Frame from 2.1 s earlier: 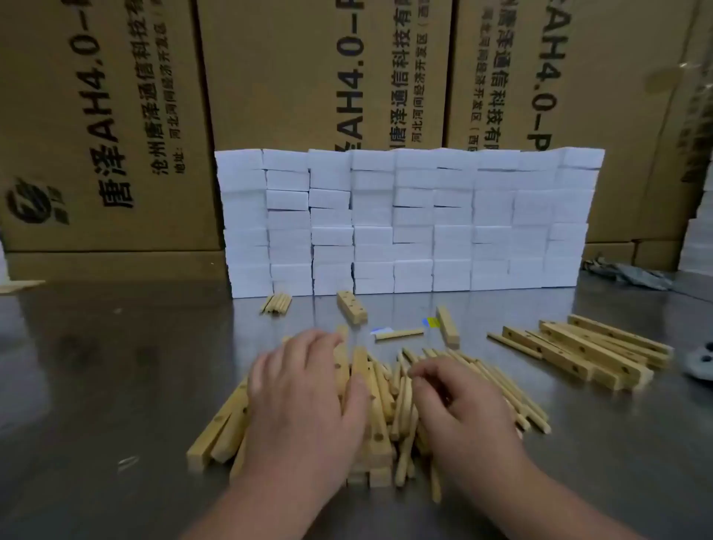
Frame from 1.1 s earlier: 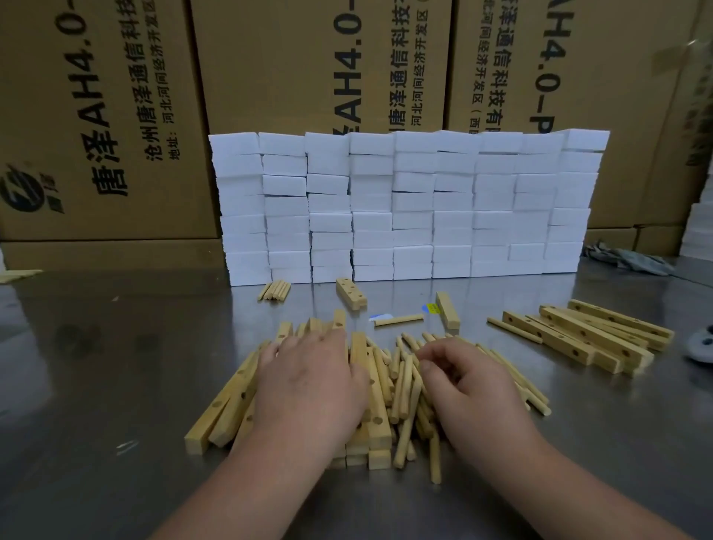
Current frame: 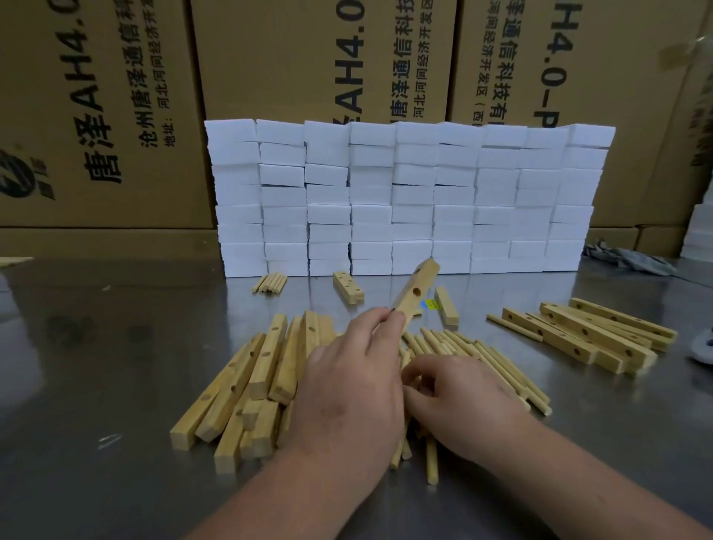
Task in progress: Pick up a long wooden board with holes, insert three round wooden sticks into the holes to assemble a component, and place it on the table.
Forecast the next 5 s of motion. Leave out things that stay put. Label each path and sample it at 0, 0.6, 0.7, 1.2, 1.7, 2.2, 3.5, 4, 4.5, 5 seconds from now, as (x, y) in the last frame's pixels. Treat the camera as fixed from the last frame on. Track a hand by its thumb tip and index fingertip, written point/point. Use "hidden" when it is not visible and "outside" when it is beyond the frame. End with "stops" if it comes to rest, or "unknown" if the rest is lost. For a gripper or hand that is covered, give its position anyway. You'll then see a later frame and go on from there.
long wooden board with holes: (399, 312) (459, 257) (451, 240) (339, 304) (352, 301) (334, 280) (336, 270) (341, 278) (351, 280) (352, 275)
round wooden stick: hidden hidden hidden hidden hidden (392, 328) (381, 335) (378, 347) (391, 355) (392, 350)
left hand: (389, 356)/(397, 323) (451, 266)/(478, 229) (432, 252)/(465, 216) (329, 325)/(350, 285) (328, 328)/(335, 279) (319, 308)/(308, 258) (319, 293)/(352, 312) (315, 292)/(349, 323) (341, 294)/(369, 324) (349, 303)/(371, 325)
right hand: (392, 375)/(387, 374) (395, 377)/(389, 384) (393, 373)/(383, 362) (411, 410)/(389, 405) (392, 412)/(374, 393) (417, 354)/(427, 354) (418, 349)/(403, 316) (407, 360)/(388, 334) stops

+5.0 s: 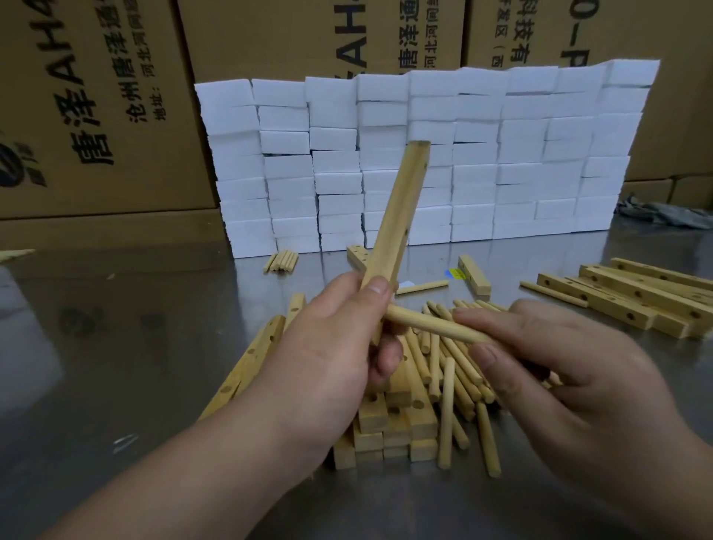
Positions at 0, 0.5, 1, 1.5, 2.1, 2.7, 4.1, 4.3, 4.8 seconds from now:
long wooden board with holes: (392, 239) (388, 247) (400, 247) (397, 249) (326, 234) (363, 271) (370, 266) (369, 267) (383, 271)
round wooden stick: (448, 328) (451, 338) (453, 348) (455, 357) (388, 318) (407, 366) (423, 371) (418, 375) (432, 393)
round wooden stick: hidden hidden hidden hidden hidden (476, 318) (439, 289) (436, 293) (447, 306)
left hand: (391, 275)/(420, 300) (362, 261)/(395, 293) (386, 275)/(414, 296) (395, 273)/(417, 280) (307, 246)/(330, 289) (334, 277)/(338, 320) (348, 285)/(392, 248) (346, 261)/(377, 249) (369, 272)/(407, 233)

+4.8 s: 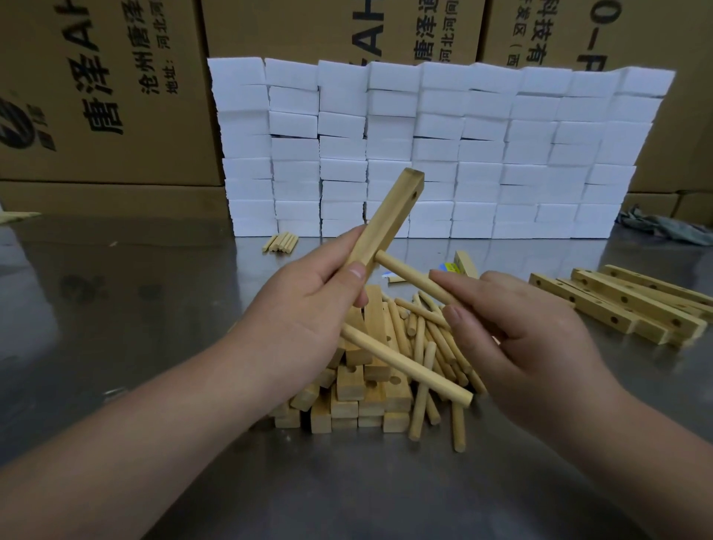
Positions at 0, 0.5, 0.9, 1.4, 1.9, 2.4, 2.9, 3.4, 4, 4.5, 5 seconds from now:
long wooden board with holes: (370, 247) (374, 251) (383, 255) (382, 255) (383, 253) (343, 257) (351, 262) (360, 258) (359, 261) (375, 267) (373, 273)
round wooden stick: (405, 365) (408, 370) (419, 383) (420, 387) (414, 385) (381, 355) (382, 363) (385, 367) (383, 371) (394, 393) (389, 399)
round wooden stick: (429, 286) (432, 292) (441, 293) (443, 294) (437, 297) (405, 289) (409, 299) (419, 304) (417, 306) (436, 321) (433, 328)
round wooden stick: hidden hidden hidden hidden hidden (470, 315) (461, 255) (447, 255) (448, 254) (472, 255) (472, 261)
left hand: (357, 248)/(395, 212) (363, 250)/(404, 236) (374, 262)/(417, 219) (377, 263)/(426, 235) (382, 266)/(428, 224) (336, 256)/(361, 239) (344, 262)/(361, 218) (347, 262)/(384, 226) (350, 254)/(375, 225) (372, 272)/(411, 245) (383, 283)/(420, 244)
right hand: (447, 302)/(417, 271) (447, 306)/(417, 280) (442, 304)/(420, 277) (431, 299)/(418, 278) (432, 289)/(400, 285) (447, 314)/(446, 287) (488, 265)/(479, 268) (477, 277)/(455, 245) (484, 279)/(450, 250) (475, 268)/(459, 239) (475, 269)/(453, 256)

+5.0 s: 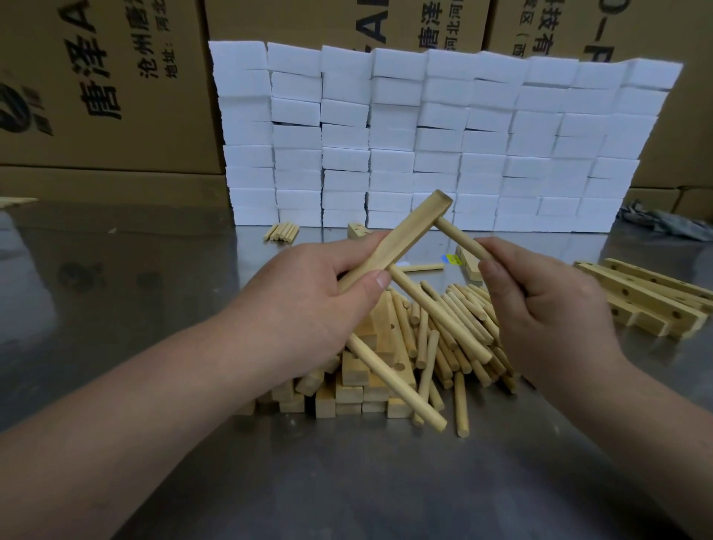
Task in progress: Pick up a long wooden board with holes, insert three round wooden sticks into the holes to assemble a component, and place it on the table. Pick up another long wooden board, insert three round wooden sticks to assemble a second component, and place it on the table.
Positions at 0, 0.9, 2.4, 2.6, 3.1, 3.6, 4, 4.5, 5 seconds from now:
long wooden board with holes: (382, 258) (393, 264) (422, 276) (429, 266) (358, 207) (354, 252) (359, 257) stops
round wooden stick: (397, 383) (414, 386) (346, 199) (357, 185) (308, 179) (309, 228) stops
round wooden stick: (441, 314) (454, 318) (423, 200) (436, 190) (351, 178) (346, 226) stops
round wooden stick: (479, 249) (486, 254) (499, 201) (516, 196) (387, 180) (378, 226) stops
long wooden board with holes: hidden hidden (334, 309) (334, 309) (334, 309) (334, 309) (334, 309) (334, 309) (336, 293)
left hand: (391, 269)/(430, 230) (396, 276)/(423, 225) (361, 276)/(369, 264) (364, 269)/(372, 262) (312, 226)/(308, 228) (311, 269)/(304, 271) (294, 246)/(289, 245) (347, 254)/(356, 276) (392, 323)/(368, 270)
right hand: (483, 257)/(460, 244) (494, 240)/(464, 255) (472, 274)/(465, 251) (476, 274)/(474, 225) (483, 266)/(485, 242) (477, 273)/(473, 250) (443, 308)/(430, 288) (436, 320)/(433, 294) (431, 328)/(441, 328)

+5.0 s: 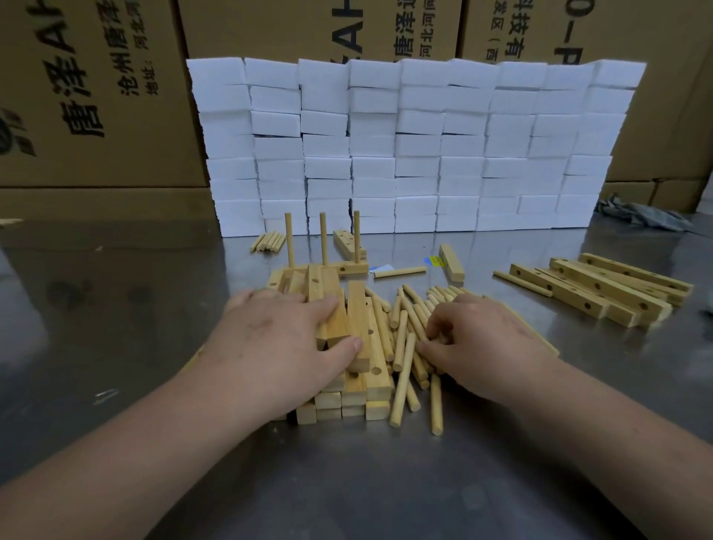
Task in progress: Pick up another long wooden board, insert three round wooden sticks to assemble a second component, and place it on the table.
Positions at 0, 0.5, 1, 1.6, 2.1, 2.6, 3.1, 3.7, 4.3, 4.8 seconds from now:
long wooden board with holes: (315, 303) (303, 291) (315, 261) (333, 274) (335, 251) (338, 241) (334, 246) (348, 257) (305, 234) (314, 256)
round wooden stick: hidden hidden (444, 291) (396, 304) (391, 332) (384, 311) (380, 323) (387, 335) (359, 299) (356, 326)
left hand: (366, 330)/(346, 279) (351, 307)/(334, 278) (308, 283)/(329, 255) (327, 281)/(312, 213) (321, 281)/(324, 262) (306, 267)/(339, 276) (325, 257)/(344, 292) (337, 262)/(353, 284) (294, 234)/(313, 269) (297, 255)/(305, 296)
right hand: (409, 332)/(419, 330) (413, 319)/(411, 312) (460, 280)/(444, 263) (435, 285)/(413, 296) (405, 326)/(373, 302) (407, 313)/(371, 308) (393, 332)/(357, 305) (373, 336)/(365, 347) (451, 250)/(423, 285) (413, 331)/(425, 324)

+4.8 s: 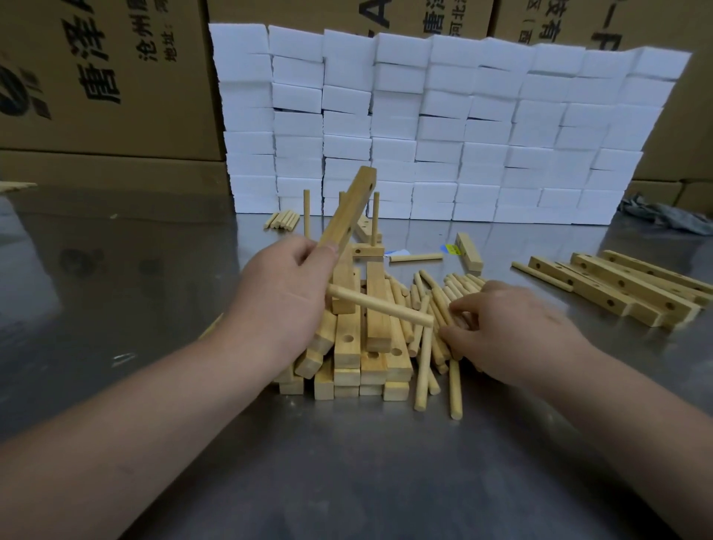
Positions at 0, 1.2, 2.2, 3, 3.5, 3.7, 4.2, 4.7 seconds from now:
long wooden board with holes: (339, 232) (379, 236) (391, 250) (399, 253) (367, 243) (355, 241) (361, 253) (355, 246)
round wooden stick: (380, 305) (409, 335) (422, 352) (424, 365) (403, 336) (389, 330) (389, 341) (377, 337)
round wooden stick: hidden (436, 269) (448, 280) (450, 286) (428, 272) (411, 272) (414, 286) (407, 277)
left hand: (323, 228)/(329, 271) (364, 246)/(402, 225) (385, 264)/(412, 218) (393, 272)/(417, 210) (363, 245)/(390, 219) (348, 241)/(375, 221) (357, 252)/(382, 235) (347, 245)/(373, 225)
right hand: (432, 315)/(444, 310) (442, 282)/(413, 259) (445, 285)/(417, 270) (452, 275)/(424, 304) (473, 245)/(430, 269) (462, 278)/(456, 262) (461, 296)/(462, 299) (474, 257)/(460, 261)

